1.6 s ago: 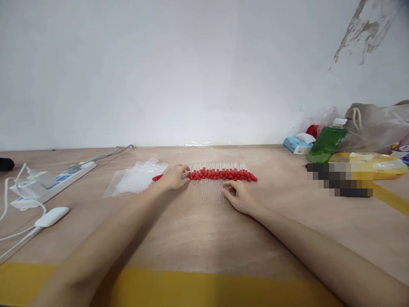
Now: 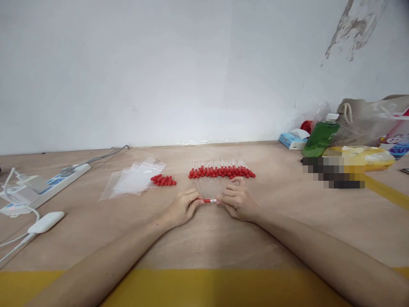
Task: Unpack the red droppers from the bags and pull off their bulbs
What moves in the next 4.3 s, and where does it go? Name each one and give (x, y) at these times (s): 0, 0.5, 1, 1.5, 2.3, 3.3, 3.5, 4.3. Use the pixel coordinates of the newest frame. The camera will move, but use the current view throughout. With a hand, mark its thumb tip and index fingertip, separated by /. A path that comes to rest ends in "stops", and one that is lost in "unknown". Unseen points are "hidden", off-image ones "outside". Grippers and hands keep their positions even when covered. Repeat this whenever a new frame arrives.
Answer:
red dropper bulb: (206, 201) (186, 190) (158, 171) (159, 175) hidden hidden hidden hidden
clear glass dropper tube: (217, 201) (228, 182) (225, 184) hidden hidden hidden hidden hidden
red dropper bulb: hidden hidden hidden hidden (189, 172) (208, 197) (209, 199) (162, 173)
clear glass dropper tube: hidden hidden hidden hidden hidden (217, 199) (219, 199) (228, 185)
left hand: (202, 200)/(203, 205) (182, 189)/(186, 187) (157, 173)/(156, 167) (167, 174)/(169, 172) (188, 171)/(193, 168) (208, 199)/(210, 198) (207, 198)/(209, 201) (161, 175)/(164, 170)
right hand: (218, 201)/(217, 201) (235, 183)/(230, 182) (228, 186)/(227, 186) (222, 190)/(222, 186) (229, 182)/(225, 183) (221, 199)/(217, 198) (221, 200)/(217, 200) (230, 185)/(228, 186)

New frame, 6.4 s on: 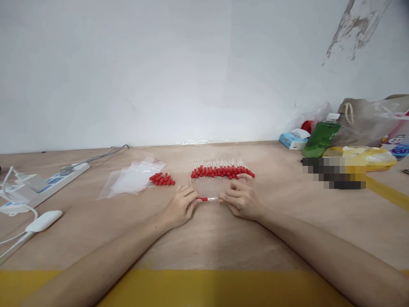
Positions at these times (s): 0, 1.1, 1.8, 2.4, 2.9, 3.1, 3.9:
red dropper bulb: (203, 199) (159, 176) hidden hidden hidden hidden hidden
clear glass dropper tube: (215, 199) (230, 182) hidden hidden hidden hidden hidden
red dropper bulb: hidden hidden (192, 173) (189, 166) (200, 189) (204, 192) (206, 201)
clear glass dropper tube: hidden hidden hidden (196, 153) (215, 191) (217, 193) (215, 201)
left hand: (200, 200)/(201, 202) (164, 177)/(164, 174) (196, 174)/(196, 172) (187, 171)/(183, 166) (195, 193)/(192, 180) (202, 198)/(205, 186) (202, 200)/(204, 204)
right hand: (221, 199)/(218, 198) (233, 185)/(230, 184) (222, 194)/(224, 190) (224, 191)/(225, 184) (221, 198)/(216, 188) (220, 196)/(216, 193) (223, 201)/(218, 201)

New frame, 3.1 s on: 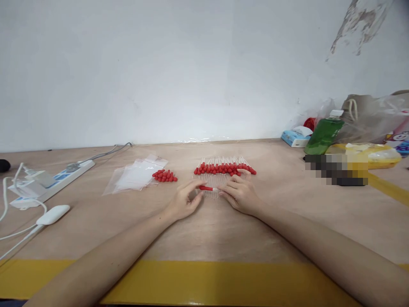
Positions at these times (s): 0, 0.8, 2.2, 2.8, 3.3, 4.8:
red dropper bulb: (206, 188) (208, 196) (152, 172) hidden hidden hidden
clear glass dropper tube: (219, 189) (217, 196) (230, 182) hidden hidden hidden
red dropper bulb: hidden hidden hidden (201, 164) (196, 160) (150, 163)
clear glass dropper tube: hidden hidden hidden hidden (204, 152) (235, 177)
left hand: (203, 194)/(207, 182) (203, 195)/(205, 200) (154, 164)/(155, 166) (206, 163)/(202, 162) (195, 162)/(195, 158) (150, 164)/(152, 161)
right hand: (221, 192)/(217, 189) (224, 197)/(219, 197) (233, 184)/(230, 187) (234, 181)/(228, 177) (230, 183)/(227, 174) (243, 182)/(239, 180)

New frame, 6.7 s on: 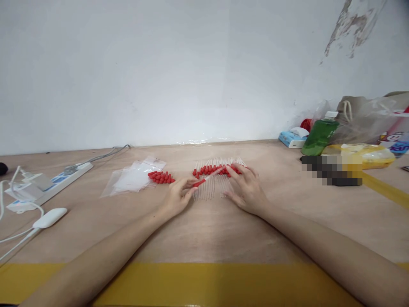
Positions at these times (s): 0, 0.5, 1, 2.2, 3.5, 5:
red dropper bulb: (199, 182) (208, 196) (209, 205) (149, 173) hidden hidden
clear glass dropper tube: (214, 174) (217, 197) (217, 204) (231, 182) hidden hidden
red dropper bulb: (195, 172) (195, 172) (195, 172) (195, 172) (195, 191) (150, 174)
clear glass dropper tube: hidden hidden hidden hidden (211, 188) (235, 179)
left hand: (196, 188)/(197, 182) (208, 200)/(211, 196) (206, 206)/(209, 207) (151, 168)/(151, 169) (195, 190)/(197, 188) (156, 171)/(155, 171)
right hand: (226, 191)/(227, 170) (219, 197)/(216, 198) (224, 203)/(215, 203) (234, 185)/(230, 184) (222, 195)/(221, 176) (239, 183)/(237, 184)

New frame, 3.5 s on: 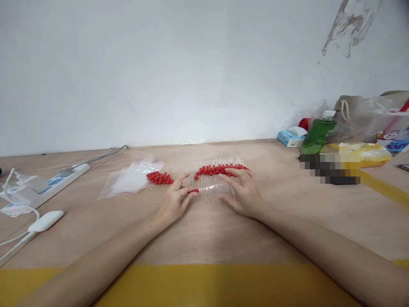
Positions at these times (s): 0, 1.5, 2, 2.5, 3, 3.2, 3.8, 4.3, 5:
red dropper bulb: (194, 191) (149, 174) hidden hidden hidden hidden hidden hidden hidden
clear glass dropper tube: (211, 188) (235, 179) hidden hidden hidden hidden hidden hidden hidden
red dropper bulb: (196, 177) (196, 177) (197, 173) (191, 169) (191, 190) (195, 194) (200, 205) (171, 176) (153, 171)
clear glass dropper tube: hidden hidden hidden (198, 164) (207, 187) (208, 197) (211, 205) (224, 185) (215, 181)
left hand: (195, 190)/(196, 188) (154, 172)/(154, 172) (198, 177)/(194, 172) (195, 171)/(191, 165) (187, 194)/(190, 187) (193, 196)/(196, 187) (197, 207)/(202, 205) (169, 180)/(173, 176) (159, 170)/(159, 170)
right hand: (222, 195)/(221, 176) (239, 183)/(236, 183) (230, 192)/(230, 185) (233, 185)/(231, 180) (219, 195)/(217, 180) (213, 199)/(210, 193) (217, 204)/(218, 207) (231, 189)/(228, 189) (216, 180)/(216, 184)

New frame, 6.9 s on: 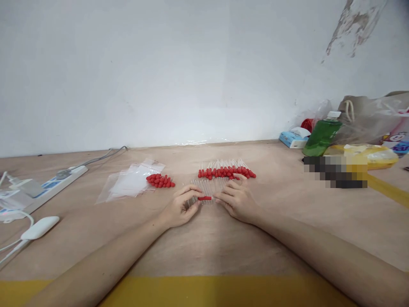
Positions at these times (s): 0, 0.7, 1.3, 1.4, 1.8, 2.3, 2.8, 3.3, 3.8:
red dropper bulb: (204, 198) (206, 204) (164, 166) (161, 167) (155, 176) hidden hidden hidden hidden
clear glass dropper tube: (217, 198) (215, 204) (220, 181) (217, 180) (212, 187) hidden hidden hidden hidden
glass dropper with red bulb: hidden hidden hidden hidden hidden hidden (203, 173) (206, 173) (213, 195)
left hand: (200, 202)/(206, 195) (205, 205)/(205, 207) (163, 171)/(167, 163) (160, 170)/(162, 163) (162, 173)/(160, 171) (201, 197)/(198, 182) (207, 173)/(206, 172) (201, 175)/(204, 172) (205, 197)/(208, 191)
right hand: (217, 199)/(214, 197) (217, 204)/(217, 204) (225, 183)/(221, 183) (222, 183)/(219, 183) (215, 189)/(216, 191) (213, 184)/(217, 184) (230, 181)/(231, 182) (229, 182)/(233, 167) (222, 196)/(219, 196)

